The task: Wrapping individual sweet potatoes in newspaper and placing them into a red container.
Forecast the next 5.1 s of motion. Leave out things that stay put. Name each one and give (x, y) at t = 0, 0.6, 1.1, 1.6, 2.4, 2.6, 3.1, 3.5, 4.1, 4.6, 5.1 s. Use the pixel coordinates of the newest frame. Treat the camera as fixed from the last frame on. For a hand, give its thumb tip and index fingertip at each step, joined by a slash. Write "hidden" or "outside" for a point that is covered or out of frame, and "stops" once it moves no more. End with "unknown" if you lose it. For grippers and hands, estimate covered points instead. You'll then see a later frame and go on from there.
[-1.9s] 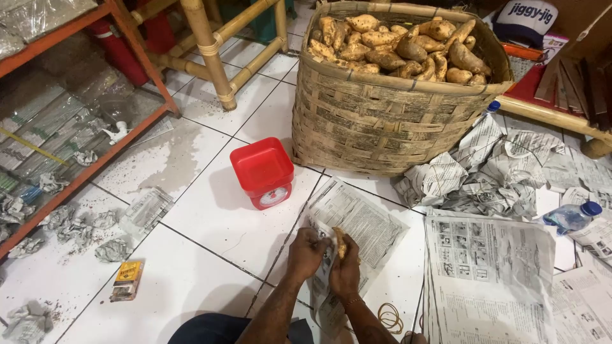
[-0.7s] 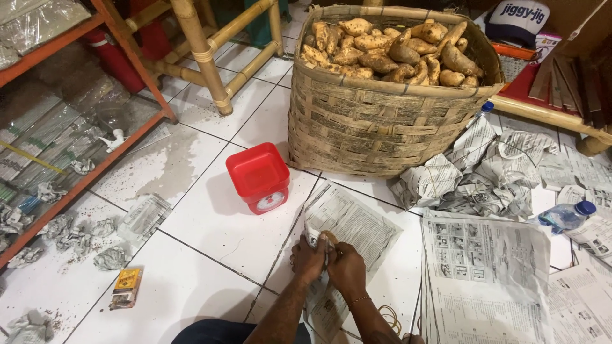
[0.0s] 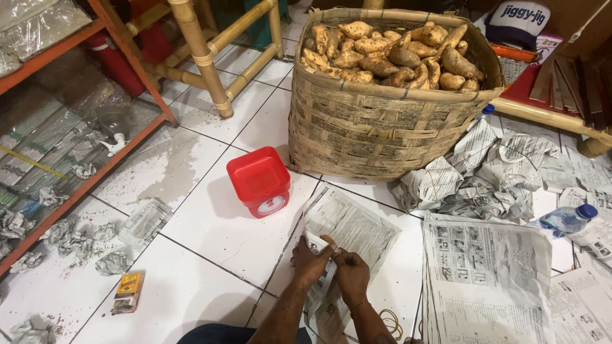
newspaper sheet: (342, 246) (342, 241) (338, 240) (336, 244) (333, 244) (335, 245) (326, 248) stops
left hand: (333, 249)/(302, 237) (336, 246)/(302, 236) (335, 247)/(301, 236) (336, 247)/(299, 237) (335, 244)/(300, 237) (334, 245)/(298, 238) (334, 246)/(298, 238) (330, 249)/(297, 239) (322, 249)/(296, 239) (314, 254)/(302, 240) (323, 243)/(314, 247)
right hand: (338, 258)/(336, 264) (345, 257)/(343, 253) (354, 241)/(364, 248) (346, 246)/(354, 239) (345, 260)/(343, 258) (347, 269)/(346, 268) (338, 264)/(338, 258) (334, 264)/(335, 253) (336, 271)/(331, 260) (336, 271)/(330, 262) (332, 269)/(328, 264)

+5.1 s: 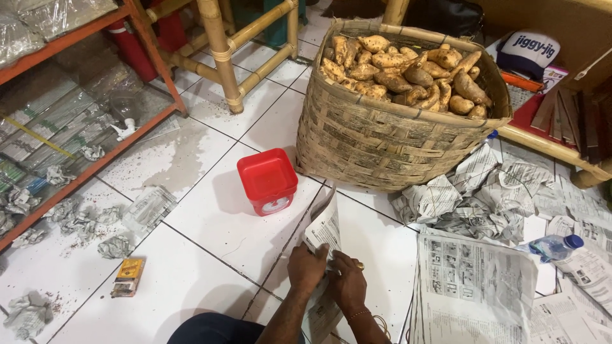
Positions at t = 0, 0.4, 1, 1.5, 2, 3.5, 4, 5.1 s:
left hand: (326, 248)/(316, 251) (315, 253)/(313, 253) (315, 252)/(312, 258) (309, 249)/(310, 262) (309, 249)/(302, 241) (329, 243)/(305, 235) (326, 246)/(304, 232) (326, 247)/(304, 233)
right hand: (332, 273)/(328, 268) (329, 264)/(329, 267) (334, 258)/(342, 255) (327, 250)/(340, 255) (321, 250)/(339, 252) (333, 255)/(330, 249) (334, 233)/(332, 233) (322, 232)/(343, 217)

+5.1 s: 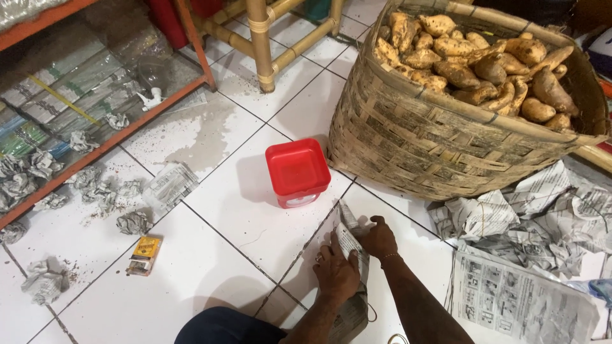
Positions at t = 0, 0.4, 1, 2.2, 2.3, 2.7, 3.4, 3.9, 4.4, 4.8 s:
newspaper sheet: (352, 250) (351, 248) (347, 252) (352, 248) (353, 248) (350, 264) (347, 265) (348, 262) (348, 260) (353, 257)
left hand: (355, 254)/(332, 234) (355, 255)/(332, 236) (355, 262)/(328, 236) (354, 262)/(329, 238) (356, 254)/(332, 237) (351, 254)/(334, 241) (339, 252)/(334, 252) (343, 248)/(329, 253) (338, 248)/(327, 245) (342, 256)/(342, 251)
right hand: (351, 235)/(374, 221) (355, 230)/(368, 226) (344, 240)/(351, 235) (363, 254)/(367, 247) (358, 258)/(362, 254) (358, 266)/(360, 259) (356, 268)/(357, 257) (346, 270)/(353, 258) (346, 270)/(355, 258) (350, 271)/(356, 258)

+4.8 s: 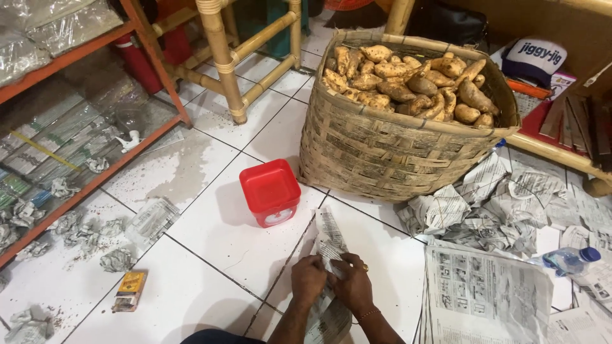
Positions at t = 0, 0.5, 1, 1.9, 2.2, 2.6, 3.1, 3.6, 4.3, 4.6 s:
left hand: (319, 264)/(320, 260) (331, 264)/(317, 254) (349, 263)/(309, 254) (349, 265)/(315, 251) (350, 265)/(314, 248) (351, 268)/(315, 250) (352, 267)/(312, 252) (352, 268)/(312, 254) (352, 270)/(314, 258) (351, 271)/(317, 260)
right hand: (329, 277)/(333, 264) (343, 271)/(343, 258) (350, 251)/(343, 249) (319, 242)/(327, 242) (320, 240)/(330, 240) (313, 227)/(315, 227) (317, 230)/(334, 242) (321, 240)/(320, 242) (325, 233)/(329, 234) (326, 236)/(322, 231)

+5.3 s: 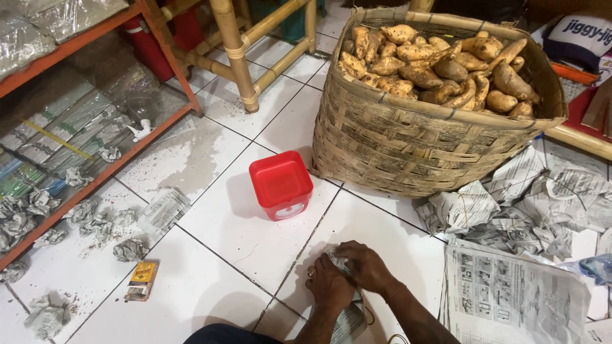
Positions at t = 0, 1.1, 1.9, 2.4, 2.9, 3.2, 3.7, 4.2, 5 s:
newspaper sheet: (344, 273) (346, 289) (347, 289) (347, 295) (346, 294) (346, 292) (346, 289) (344, 291) (340, 288)
left hand: (348, 276)/(329, 259) (347, 280)/(324, 252) (346, 278)/(321, 248) (354, 277)/(320, 249) (343, 264)/(320, 249) (344, 269)/(322, 252) (342, 266)/(322, 253) (361, 259)/(316, 253) (354, 260)/(322, 256)
right hand: (354, 266)/(335, 257) (336, 274)/(338, 245) (345, 284)/(340, 267) (354, 287)/(345, 274) (360, 267)/(356, 247) (355, 267)/(364, 253) (355, 269)/(361, 270) (354, 272)/(356, 267) (349, 311)/(346, 308)

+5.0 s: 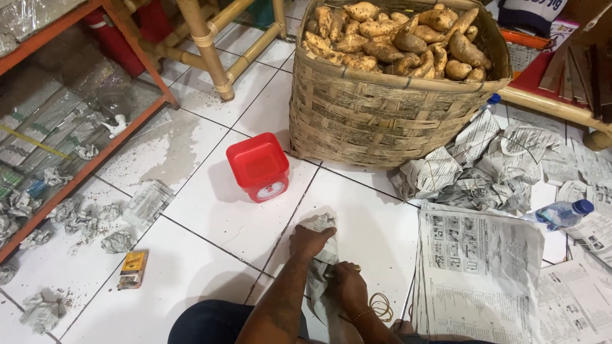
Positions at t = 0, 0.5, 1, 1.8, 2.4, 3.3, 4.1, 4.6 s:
right hand: (333, 278)/(330, 276) (325, 282)/(326, 273) (319, 275)/(327, 276) (323, 273)/(327, 274) (330, 282)/(328, 275) (335, 315)/(332, 312) (327, 316)/(319, 303) (329, 282)/(322, 273)

